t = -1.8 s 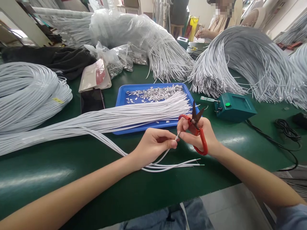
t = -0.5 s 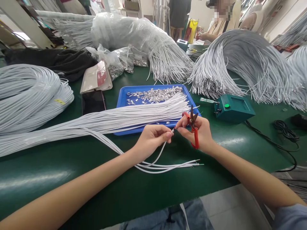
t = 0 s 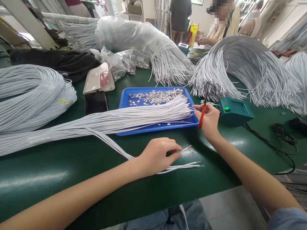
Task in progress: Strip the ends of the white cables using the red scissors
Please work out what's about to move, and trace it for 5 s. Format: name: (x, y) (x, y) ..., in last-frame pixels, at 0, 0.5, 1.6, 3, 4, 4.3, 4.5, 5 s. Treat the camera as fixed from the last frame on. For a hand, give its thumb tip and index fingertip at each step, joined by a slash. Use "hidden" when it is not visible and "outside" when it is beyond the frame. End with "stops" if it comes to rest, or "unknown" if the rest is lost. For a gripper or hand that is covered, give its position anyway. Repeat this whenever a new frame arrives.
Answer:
red-handled scissors: (203, 111) (206, 110) (210, 110) (189, 128) (191, 127) (191, 129) (191, 129) (194, 131)
white cable: (169, 157) (166, 166) hidden hidden hidden hidden hidden hidden
white cable: hidden (161, 123) (183, 197) (169, 152) (170, 153) (169, 153) stops
left hand: (180, 154)/(183, 154) (161, 131)/(159, 134) (199, 215)/(199, 210) (177, 137)/(175, 139) (178, 140)/(176, 141) (177, 139)/(177, 141) (177, 139)/(176, 142) (175, 136)/(174, 137)
right hand: (194, 111)/(197, 110) (196, 107)/(199, 109) (198, 107)/(201, 110) (175, 131)/(182, 132) (176, 131)/(184, 129) (175, 133)/(184, 132) (178, 132)/(184, 132) (182, 134)/(185, 136)

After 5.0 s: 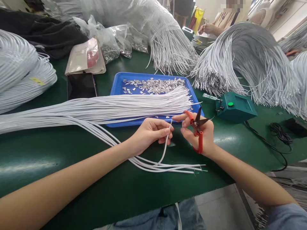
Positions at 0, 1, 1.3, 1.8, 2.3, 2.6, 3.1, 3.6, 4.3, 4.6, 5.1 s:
red-handled scissors: (197, 127) (194, 124) (196, 123) (195, 124) (200, 125) (197, 129) (198, 127) (194, 123) (192, 127) (190, 126) (180, 124)
white cable: (165, 149) (167, 150) (167, 150) (167, 151) (166, 150) (165, 149) (163, 149) (166, 150) (166, 152) (160, 149) (151, 147)
left hand: (175, 131)/(174, 132) (177, 137)/(175, 139) (177, 137)/(176, 139) (178, 138)/(176, 139) (177, 135)/(175, 138) (175, 133)/(174, 135) (174, 131)/(174, 133) (176, 136)/(175, 138) (177, 138)/(173, 143) (170, 130)/(169, 135) (167, 127)/(161, 134)
right hand: (182, 129)/(187, 131) (173, 132)/(186, 129) (177, 126)/(188, 127) (175, 130)/(186, 128) (182, 128)/(191, 130) (183, 131)/(189, 132) (182, 127)/(189, 129) (174, 130)/(185, 127) (172, 134)/(185, 131) (180, 126)/(185, 127) (175, 126)/(182, 127)

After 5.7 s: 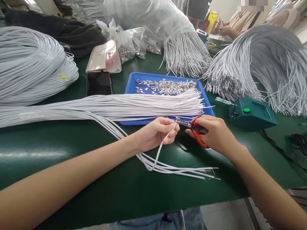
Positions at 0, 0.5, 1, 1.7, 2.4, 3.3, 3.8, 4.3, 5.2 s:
red-handled scissors: (193, 128) (195, 130) (202, 124) (194, 129) (192, 130) (201, 126) (209, 130) (213, 131) (191, 128)
white cable: (160, 149) (159, 150) (160, 147) (156, 148) (155, 148) (160, 148) (168, 153) (172, 154) (172, 146)
left hand: (180, 128)/(175, 136) (180, 128)/(177, 134) (179, 128)/(178, 131) (176, 128)/(177, 132) (175, 127)/(178, 129) (177, 127)/(177, 131) (184, 139)/(182, 141) (187, 144)/(181, 142) (181, 125)/(186, 126)
right hand: (187, 130)/(197, 134) (189, 134)/(205, 138) (190, 126)/(204, 130) (185, 132)/(200, 135) (186, 134)/(205, 139) (189, 127)/(201, 133) (190, 135)/(198, 139) (190, 136)/(200, 139) (186, 131)/(193, 130)

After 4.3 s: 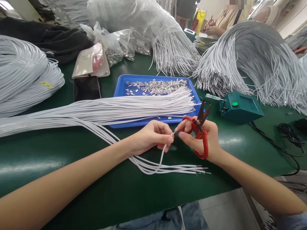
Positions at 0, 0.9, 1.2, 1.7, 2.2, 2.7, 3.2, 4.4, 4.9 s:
red-handled scissors: (200, 128) (182, 126) (181, 127) (181, 128) (200, 116) (203, 126) (203, 125) (203, 127) (210, 123)
white cable: (162, 154) (162, 145) (163, 147) (163, 147) (164, 146) (168, 155) stops
left hand: (177, 142)/(171, 141) (170, 124)/(174, 125) (171, 127)/(177, 126) (172, 128)/(178, 127) (172, 122)/(171, 121) (188, 139)/(183, 144) (189, 142)/(182, 142) (189, 141)/(181, 141) (187, 138)/(181, 142)
right hand: (179, 134)/(188, 136) (177, 130)/(183, 128) (176, 131)/(183, 129) (176, 133)/(187, 133) (186, 117)/(193, 119) (181, 132)/(194, 131) (179, 136)/(193, 130) (184, 134)/(194, 134) (187, 128)/(196, 129)

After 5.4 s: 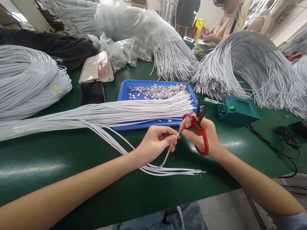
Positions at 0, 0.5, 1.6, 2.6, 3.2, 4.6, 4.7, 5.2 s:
red-handled scissors: (199, 127) (197, 111) (206, 132) (208, 135) (217, 138) (214, 128) (217, 127) (212, 144)
white cable: (167, 155) (168, 154) (172, 164) stops
left hand: (183, 137)/(180, 142) (177, 135)/(176, 135) (176, 134)/(175, 143) (175, 134)/(174, 143) (176, 136)/(174, 145) stops
right hand: (181, 131)/(190, 131) (196, 110)/(195, 108) (202, 124)/(204, 136) (202, 132)/(213, 138) (213, 136)/(221, 141) (207, 120)/(213, 130) (207, 120)/(214, 130) (209, 136)/(213, 154)

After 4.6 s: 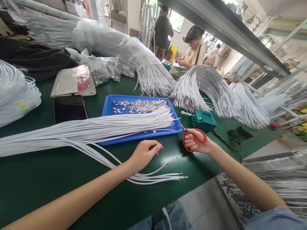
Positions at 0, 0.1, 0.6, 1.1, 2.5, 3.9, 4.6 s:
red-handled scissors: (191, 136) (193, 135) (190, 148) (224, 186) (182, 130) (177, 126) (180, 126)
white cable: (161, 167) (161, 167) (161, 167) (161, 167) (161, 167) (168, 167) hidden
small bunch of white cables: (107, 164) (107, 164) (107, 164) (107, 164) (107, 164) (110, 167) (114, 165)
left hand: (162, 145)/(162, 153) (162, 145)/(162, 153) (162, 146)/(161, 154) (162, 146)/(161, 153) (142, 118)/(137, 130) (168, 170)/(168, 174) (167, 169)/(162, 175)
right hand: (185, 130)/(191, 138) (185, 130)/(191, 138) (187, 142)/(191, 155) (239, 207)/(219, 198) (174, 130)/(181, 139) (173, 124)/(177, 129) (175, 122)/(179, 128)

